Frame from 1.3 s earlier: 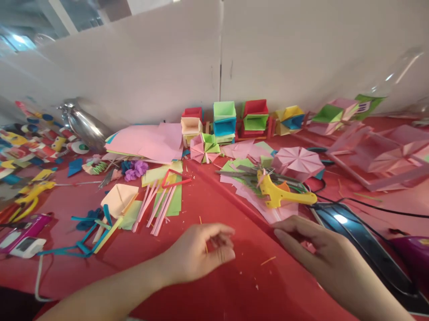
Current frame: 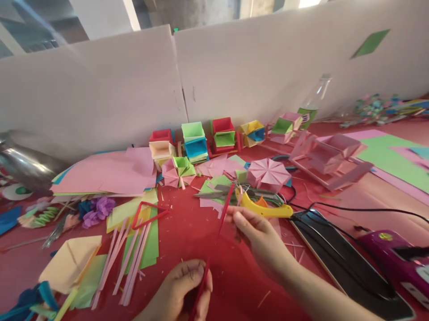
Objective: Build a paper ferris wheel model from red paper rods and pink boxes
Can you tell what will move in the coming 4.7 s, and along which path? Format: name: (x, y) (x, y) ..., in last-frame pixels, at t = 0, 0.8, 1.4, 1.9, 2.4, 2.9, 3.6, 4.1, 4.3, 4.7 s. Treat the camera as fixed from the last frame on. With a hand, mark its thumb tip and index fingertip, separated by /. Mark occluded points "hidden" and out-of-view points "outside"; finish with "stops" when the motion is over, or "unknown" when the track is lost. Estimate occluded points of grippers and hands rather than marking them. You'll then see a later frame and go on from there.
long red paper strip: (213, 245) (197, 251) (197, 261) (198, 270) (194, 269) (200, 280) (196, 257) (202, 259) (203, 258) (192, 261)
left hand: (205, 263)/(210, 287) (196, 248)/(197, 255) (195, 249)/(195, 255) (189, 236)/(188, 225) (187, 238)/(181, 236) (190, 247)/(185, 245) (190, 251)/(195, 230) (191, 249)/(198, 240) (187, 251)/(196, 234) (149, 222)/(148, 218)
right hand: (232, 215)/(224, 218) (215, 238)/(219, 252) (213, 279)/(192, 269) (213, 285)/(197, 286) (209, 294)/(193, 290) (206, 288)/(200, 294) (208, 282)/(207, 270) (216, 253)/(212, 245) (218, 251)/(213, 246) (219, 245)/(217, 241)

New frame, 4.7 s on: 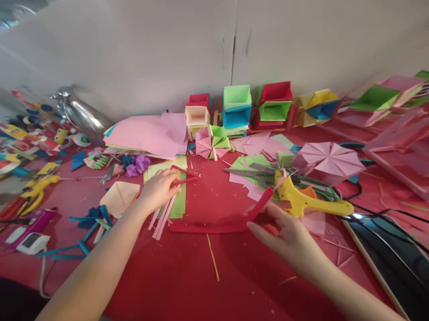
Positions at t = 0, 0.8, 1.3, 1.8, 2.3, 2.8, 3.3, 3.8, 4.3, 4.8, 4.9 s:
long red paper strip: (220, 228) (234, 240) (235, 245) (236, 255) (240, 253) (241, 262) (245, 265) (241, 257) (240, 260) (249, 275) (254, 277)
red paper triangle: (181, 176) (224, 209) (223, 217) (230, 226) (227, 228) (226, 226) (229, 233) (222, 232) (227, 234) (230, 235) (230, 237)
left hand: (180, 185)/(179, 182) (219, 223)/(220, 218) (225, 234)/(224, 196) (233, 246)/(235, 208) (226, 212)/(236, 205) (234, 215)/(237, 214) (239, 219)/(240, 219) (237, 220)/(240, 219) (233, 218)/(237, 218) (237, 221)/(236, 219) (238, 222)/(240, 219)
right hand: (251, 223)/(249, 218) (257, 214)/(258, 211) (256, 211)/(258, 212) (253, 218)/(250, 210) (251, 215)/(246, 197) (251, 218)/(244, 201) (249, 219)/(242, 210) (246, 219)/(245, 208) (248, 221)/(247, 216) (245, 220)/(241, 221) (243, 221)/(241, 223)

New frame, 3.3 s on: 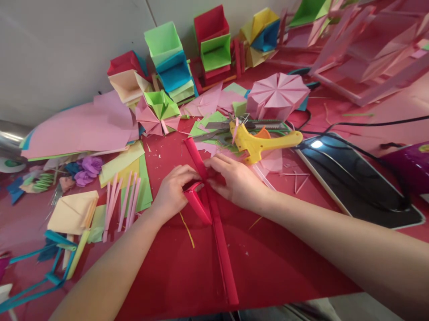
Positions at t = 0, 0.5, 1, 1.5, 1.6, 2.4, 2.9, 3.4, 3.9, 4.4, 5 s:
long red paper strip: (217, 223) (214, 217) (214, 220) (223, 230) (228, 230) (222, 228) (228, 225) (223, 231) (217, 224) (220, 231) (220, 239)
right hand: (213, 179)/(203, 173) (213, 180)/(207, 170) (215, 182)/(212, 177) (211, 182)/(208, 184) (208, 183)/(208, 186) (212, 183)/(208, 184) (212, 183)/(208, 176) (211, 183)/(208, 182) (216, 182)/(217, 185) (214, 187)/(214, 184) (213, 185)/(211, 188)

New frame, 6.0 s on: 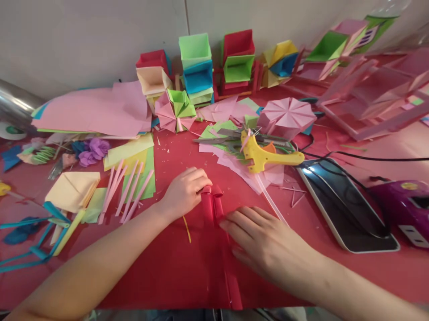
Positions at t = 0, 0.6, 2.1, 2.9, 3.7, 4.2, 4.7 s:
long red paper strip: (225, 245) (226, 241) (217, 199) (211, 185) (218, 195) (213, 218) (216, 214)
red paper triangle: (208, 207) (214, 208) (204, 223) (188, 165) stops
left hand: (211, 185)/(214, 190) (210, 184)/(211, 190) (189, 231)/(203, 212) (195, 218)/(207, 201) (199, 231)/(213, 235) (199, 233)/(220, 235) (216, 221)/(220, 209)
right hand: (232, 238)/(226, 233) (230, 230)/(221, 229) (227, 223)/(228, 229) (207, 223)/(202, 224) (226, 189)/(234, 192) (228, 189)/(229, 196) (226, 186)/(229, 193)

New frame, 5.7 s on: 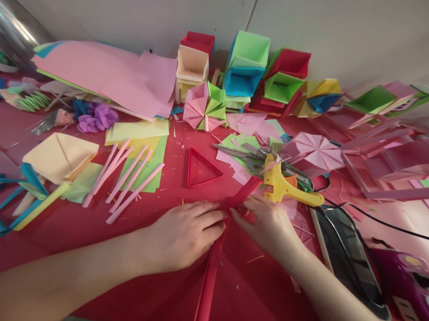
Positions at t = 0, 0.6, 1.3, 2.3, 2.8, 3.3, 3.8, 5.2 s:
long red paper strip: (219, 241) (219, 243) (221, 222) (225, 243) (227, 224) (228, 229) (214, 231) (224, 214)
left hand: (213, 239)/(226, 228) (209, 238)/(218, 229) (188, 217)/(204, 224) (204, 242)/(224, 207) (193, 215)/(199, 221) (199, 220)/(202, 236) (201, 220)/(199, 227) (198, 224)/(196, 230)
right hand: (236, 207)/(237, 214) (240, 215)/(235, 223) (246, 227)/(228, 204) (248, 200)/(248, 184) (254, 223)/(248, 217) (260, 224)/(251, 223) (235, 222)/(224, 219) (240, 216)/(231, 215)

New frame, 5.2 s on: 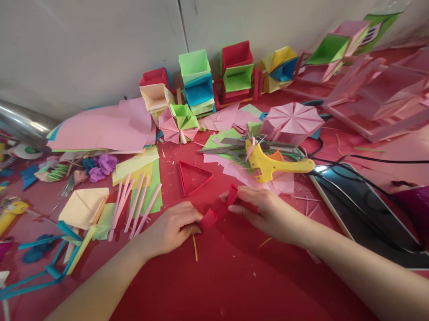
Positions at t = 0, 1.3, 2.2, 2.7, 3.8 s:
long red paper strip: (220, 210) (209, 213) (203, 230) (200, 230) (207, 235)
red paper triangle: (193, 177) (193, 177) (192, 177) (205, 198) (209, 217)
left hand: (201, 226)/(201, 232) (198, 216)/(212, 220) (201, 234)/(215, 220) (199, 227)/(211, 215) (199, 225)/(208, 201)
right hand: (230, 207)/(224, 208) (222, 213)/(212, 202) (202, 169)/(201, 165) (217, 195)/(205, 190) (214, 228)/(209, 217)

